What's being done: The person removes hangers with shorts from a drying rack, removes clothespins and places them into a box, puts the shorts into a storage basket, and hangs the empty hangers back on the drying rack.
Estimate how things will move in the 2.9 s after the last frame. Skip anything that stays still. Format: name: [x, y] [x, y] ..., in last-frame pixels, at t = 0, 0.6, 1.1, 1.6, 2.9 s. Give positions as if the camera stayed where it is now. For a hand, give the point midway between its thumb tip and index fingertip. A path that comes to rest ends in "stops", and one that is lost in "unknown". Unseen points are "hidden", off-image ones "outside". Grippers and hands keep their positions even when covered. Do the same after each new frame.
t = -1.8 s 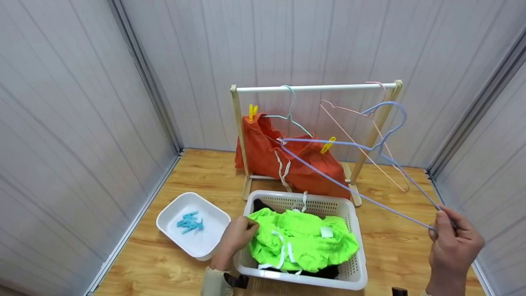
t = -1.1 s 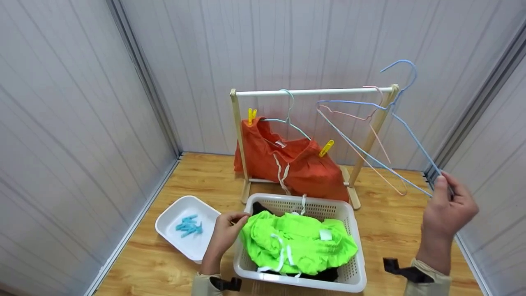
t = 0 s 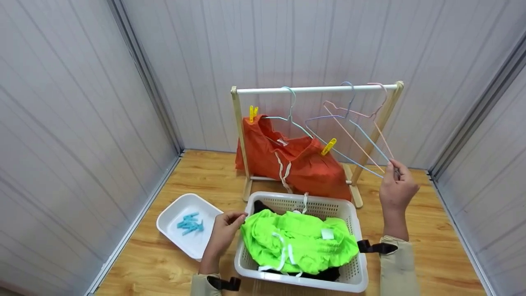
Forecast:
light blue wire hanger: [346, 127] [358, 127] [353, 127] stops
left hand: [243, 214] [244, 217] [244, 217] [244, 218] [231, 135]
right hand: [389, 160] [384, 174] [368, 179] [334, 157] [318, 149]

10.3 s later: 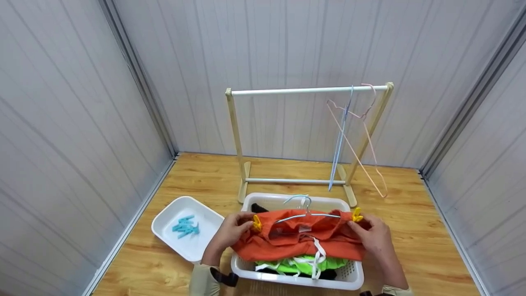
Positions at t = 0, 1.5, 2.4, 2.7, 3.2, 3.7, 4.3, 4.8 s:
teal wire hanger: [307, 215] [308, 215] [309, 214] [309, 214] [309, 215] [308, 211] [296, 208] [290, 201]
orange shorts: [298, 237] [297, 237] [296, 236] [297, 237] [298, 237] [300, 237] [305, 232] [315, 222]
yellow clothespin: [256, 223] [210, 217] [198, 226] [198, 226] [198, 226] hidden hidden hidden
yellow clothespin: [357, 215] [357, 214] [358, 214] [358, 215] [359, 215] [359, 212] [354, 197] [335, 179]
left hand: [252, 216] [201, 210] [179, 209] [181, 208] [184, 209] [209, 208] [222, 211] [231, 209]
right hand: [349, 218] [349, 219] [349, 220] [350, 220] [361, 219] [370, 222] [381, 202] [369, 178]

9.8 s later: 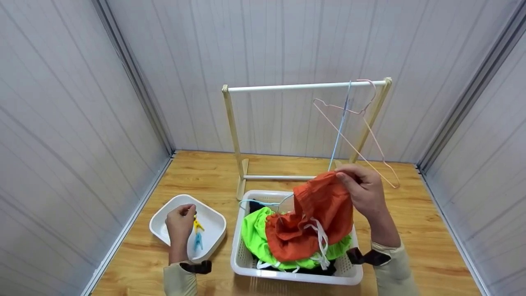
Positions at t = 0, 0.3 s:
left hand: [191, 204] [203, 207]
right hand: [334, 172] [348, 170]

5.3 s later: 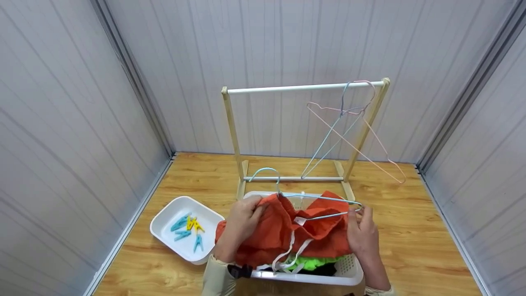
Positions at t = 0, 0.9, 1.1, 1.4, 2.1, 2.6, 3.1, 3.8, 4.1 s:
teal wire hanger: [288, 198] [307, 198] [310, 198] [313, 197] [323, 193] [323, 176] [319, 164] [306, 150] [294, 137]
orange shorts: [286, 230] [293, 230] [292, 230] [295, 231] stops
left hand: [265, 205] [270, 199] [261, 197] [254, 205] [259, 237] [269, 239] [270, 235] [233, 160] [224, 129]
right hand: [352, 204] [380, 207] [385, 208] [387, 208] [401, 209] [398, 205] [386, 200] [371, 189] [360, 176]

